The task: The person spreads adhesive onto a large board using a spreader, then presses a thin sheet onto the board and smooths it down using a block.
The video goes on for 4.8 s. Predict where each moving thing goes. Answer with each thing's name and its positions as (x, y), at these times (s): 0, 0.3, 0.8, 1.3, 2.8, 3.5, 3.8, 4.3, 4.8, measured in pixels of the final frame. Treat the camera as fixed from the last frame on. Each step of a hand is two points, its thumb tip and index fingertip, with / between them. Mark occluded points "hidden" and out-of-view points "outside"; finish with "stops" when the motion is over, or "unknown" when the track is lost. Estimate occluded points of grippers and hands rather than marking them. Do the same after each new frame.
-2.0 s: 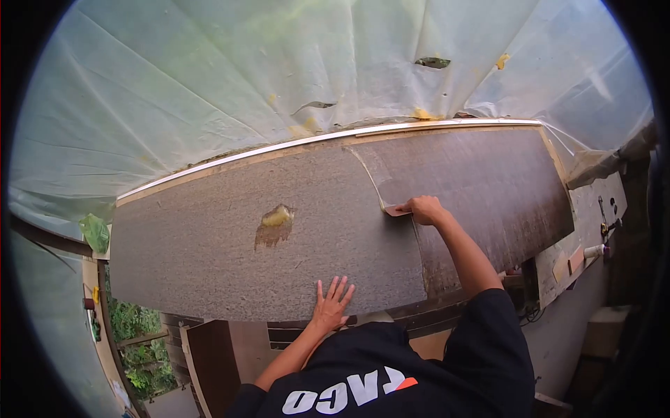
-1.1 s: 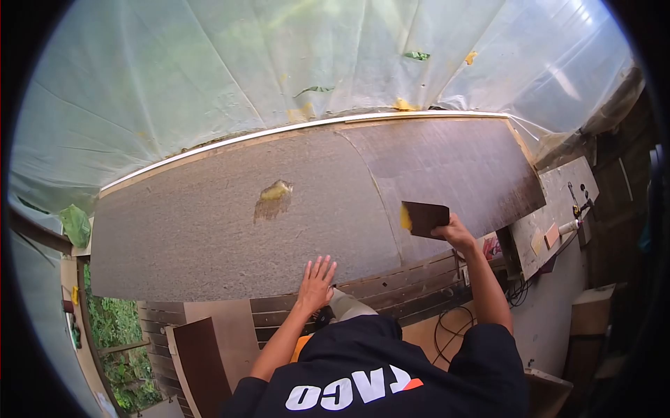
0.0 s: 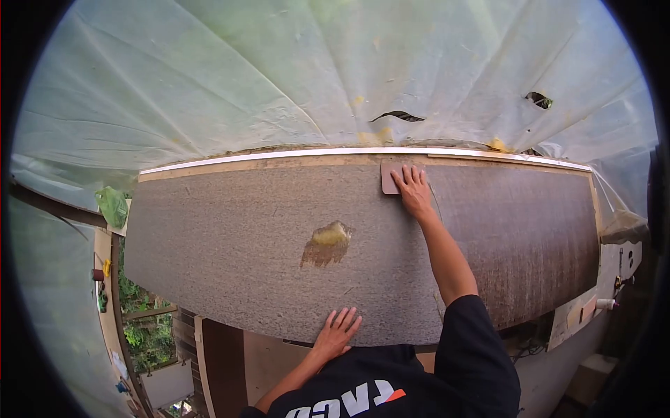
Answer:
flat brown adhesive spreader: (395, 178) (396, 184) (419, 194) (433, 325) (367, 180) (370, 177) (380, 177) (406, 300) (400, 363)
left hand: (349, 347)/(360, 319) (349, 347)/(360, 318) (350, 346)/(366, 319) (352, 343)/(370, 320) (311, 345)/(310, 320) (315, 343)/(316, 318) (318, 344)/(328, 318) (321, 340)/(328, 317) (323, 339)/(326, 316)
right hand: (402, 184)/(393, 170) (408, 189)/(396, 177) (434, 198)/(418, 191) (447, 331)/(433, 322) (378, 186)/(368, 171) (383, 180)/(371, 168) (395, 181)/(380, 172) (421, 309)/(407, 300) (411, 371)/(398, 361)

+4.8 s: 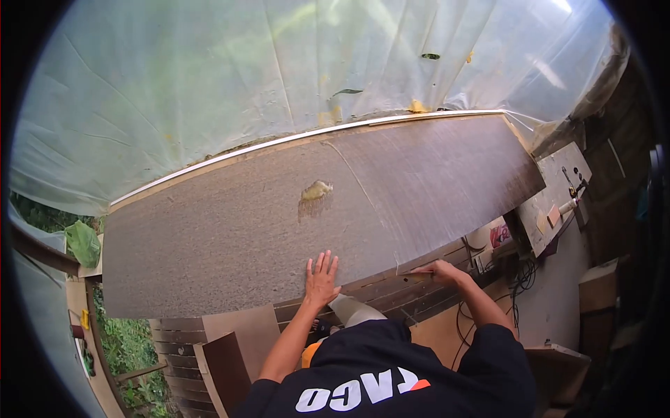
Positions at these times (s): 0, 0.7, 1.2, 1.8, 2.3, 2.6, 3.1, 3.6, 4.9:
flat brown adhesive spreader: (417, 274) (318, 155) (309, 153) (313, 146) (309, 152) (311, 147) (327, 154) (377, 242) (288, 161)
left hand: (339, 287)/(336, 257) (315, 299)/(295, 269) (314, 299)/(294, 271) (313, 298)/(295, 270) (313, 298)/(294, 269) (313, 299)/(294, 269) (310, 302)/(298, 269) (308, 298)/(304, 266) (280, 309)/(277, 274)
right hand: (431, 276)/(414, 273) (327, 155)/(316, 148) (317, 156)/(307, 148) (324, 147)/(313, 144) (316, 153)/(309, 148) (321, 149)/(311, 146) (339, 154)/(327, 153) (393, 241)/(376, 241) (294, 162)/(286, 155)

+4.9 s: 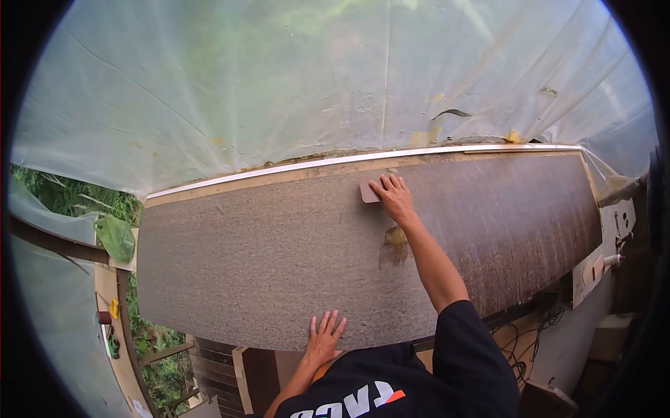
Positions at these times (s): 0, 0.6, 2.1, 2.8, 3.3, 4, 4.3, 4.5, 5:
flat brown adhesive spreader: (373, 190) (369, 188) (379, 181) (414, 246) (429, 342) (389, 229) (345, 195) (341, 188) (341, 189)
right hand: (380, 193)/(372, 182) (383, 191)/(370, 180) (392, 185)/(380, 177) (432, 248)/(413, 244) (443, 344)/(426, 338) (408, 245)/(392, 232) (357, 196)/(344, 185) (348, 192)/(340, 181) (354, 194)/(343, 186)

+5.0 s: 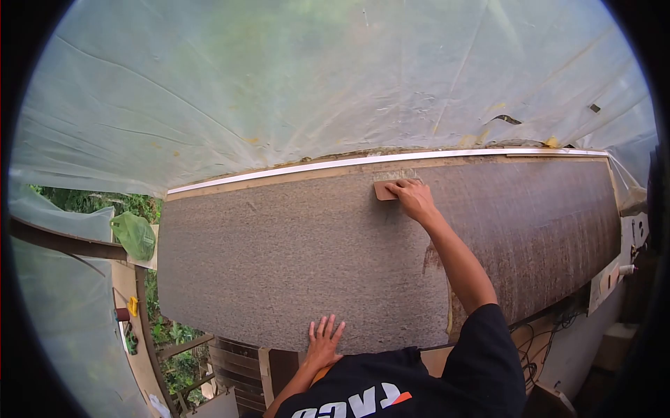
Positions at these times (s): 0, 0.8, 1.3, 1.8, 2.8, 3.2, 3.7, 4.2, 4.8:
flat brown adhesive spreader: (387, 190) (389, 185) (395, 180) (434, 269) (423, 292) (356, 207) (350, 191) (356, 186) (351, 193)
left hand: (343, 356)/(343, 324) (343, 356)/(343, 323) (342, 356)/(343, 323) (347, 353)/(356, 326) (324, 352)/(329, 336) (311, 345)/(302, 321) unknown
right hand: (402, 195)/(390, 187) (398, 190)/(390, 179) (408, 183)/(394, 176) (452, 273)/(436, 268) (431, 307)/(420, 296) (366, 209)/(355, 196) (359, 196)/(350, 183) (368, 189)/(358, 181) (359, 195)/(352, 184)

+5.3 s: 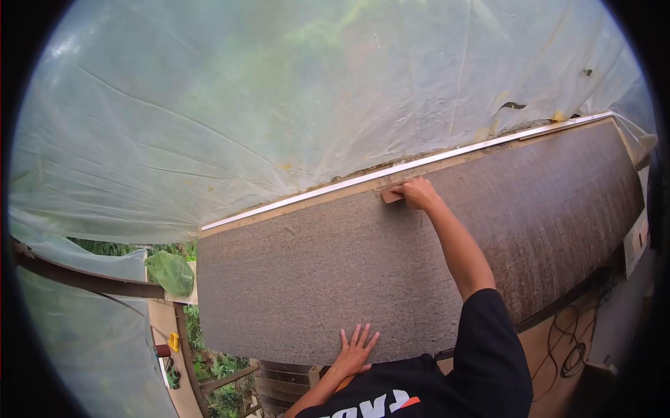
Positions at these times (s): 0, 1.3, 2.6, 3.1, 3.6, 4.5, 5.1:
flat brown adhesive spreader: (393, 194) (441, 277) (365, 199) (417, 300) (432, 370) (330, 214) (327, 206)
left hand: (371, 367)/(379, 333) (361, 364)/(368, 342) (345, 367)/(346, 340) (349, 364)/(347, 338) (349, 362)/(347, 337) (314, 365)/(307, 339) unknown
right hand: (407, 194)/(393, 191) (451, 294)/(438, 282) (381, 196)/(366, 193) (435, 303)/(416, 297) (440, 378)/(431, 369) (340, 217)/(328, 207) (341, 208)/(326, 201)

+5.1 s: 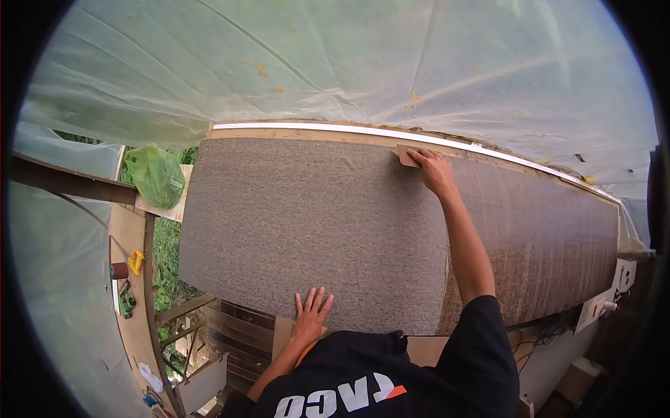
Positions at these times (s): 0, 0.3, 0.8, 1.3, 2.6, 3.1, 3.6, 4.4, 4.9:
flat brown adhesive spreader: (409, 156) (423, 176) (425, 316) (413, 351) (387, 164) (397, 200) (389, 334) (380, 320) (377, 306)
right hand: (425, 164)/(411, 150) (443, 182)/(427, 173) (439, 323)/(424, 313) (425, 358)/(413, 347) (400, 171)/(388, 158) (417, 206)/(399, 199) (403, 342)/(389, 331) (381, 334)/(378, 327) (372, 321)/(373, 307)

